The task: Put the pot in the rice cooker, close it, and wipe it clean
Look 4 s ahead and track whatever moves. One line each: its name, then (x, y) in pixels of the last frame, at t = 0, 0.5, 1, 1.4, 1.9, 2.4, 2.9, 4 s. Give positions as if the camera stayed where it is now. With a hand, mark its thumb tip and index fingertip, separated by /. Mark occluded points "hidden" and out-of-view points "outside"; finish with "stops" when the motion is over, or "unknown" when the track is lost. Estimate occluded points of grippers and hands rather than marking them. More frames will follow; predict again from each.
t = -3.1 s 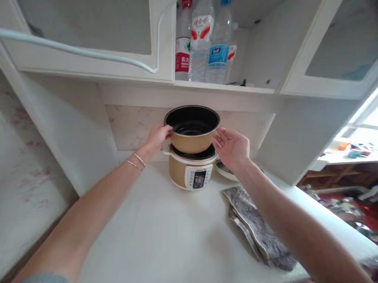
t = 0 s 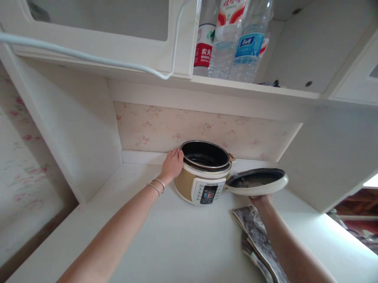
white and brown cooker lid: (257, 182) (254, 169) (210, 155) (199, 152) (199, 154) (198, 155) (199, 154) (199, 161)
gray patterned cloth: (259, 242) (259, 242) (259, 242) (259, 242) (259, 242) (259, 242) (259, 242) (287, 275)
left hand: (181, 152)/(183, 149) (181, 151)/(182, 150) (177, 150)/(175, 144) (176, 152)/(176, 144) (175, 152)/(177, 145) (176, 152)/(178, 146) stops
right hand: (265, 181)/(256, 176) (264, 152)/(271, 154) (208, 134)/(215, 134) (196, 137)/(203, 136) (193, 138)/(200, 136) (193, 139)/(199, 137) (195, 144)/(197, 139) (257, 261)/(255, 236)

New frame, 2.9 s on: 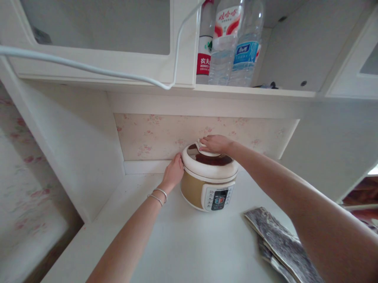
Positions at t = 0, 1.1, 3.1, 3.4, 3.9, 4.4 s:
white and brown cooker lid: (210, 160) (246, 164) stops
gray patterned cloth: (280, 247) (313, 279) (229, 166) (238, 164) (224, 141) (232, 144)
left hand: (181, 158)/(182, 152) (182, 160)/(183, 155) (251, 175)/(247, 163) (230, 179)/(229, 158) (203, 135)/(200, 130) (225, 140)/(222, 137)
right hand: (200, 149)/(200, 143) (277, 265)/(270, 239) (233, 144)/(229, 149) (258, 173)/(253, 175) (242, 215)/(237, 223) (241, 217)/(238, 226)

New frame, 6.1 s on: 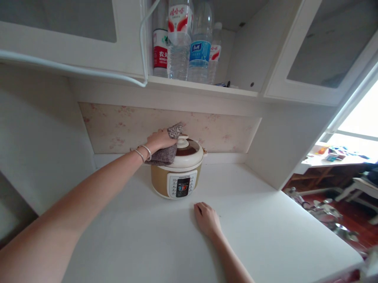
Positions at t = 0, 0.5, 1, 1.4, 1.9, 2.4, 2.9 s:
gray patterned cloth: (166, 148) (166, 124) (198, 137) (191, 141) (170, 144) (183, 159) (190, 156)
left hand: (178, 141)/(169, 134) (173, 122)/(173, 117) (193, 137)/(192, 134) (199, 147)/(197, 143) (167, 154)/(172, 145) (191, 174)/(194, 160) (208, 169)/(212, 162)

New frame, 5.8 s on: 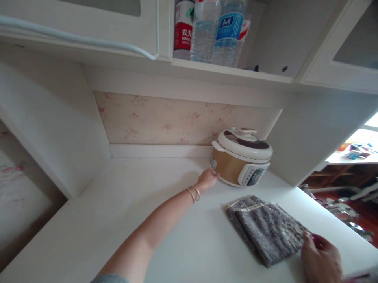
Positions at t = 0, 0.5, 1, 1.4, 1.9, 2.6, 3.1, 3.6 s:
left hand: (219, 174)/(215, 175) (179, 214)/(172, 221) (173, 215)/(170, 227) (171, 215)/(165, 225) (172, 215)/(166, 226) (173, 219)/(167, 226) (174, 218)/(172, 231) (173, 218)/(171, 231)
right hand: (304, 229)/(306, 232) (191, 216)/(195, 220) (172, 208)/(173, 220) (169, 210)/(171, 221) (169, 212)/(168, 218) (169, 215)/(170, 232) (170, 213)/(171, 230) (171, 213)/(171, 230)

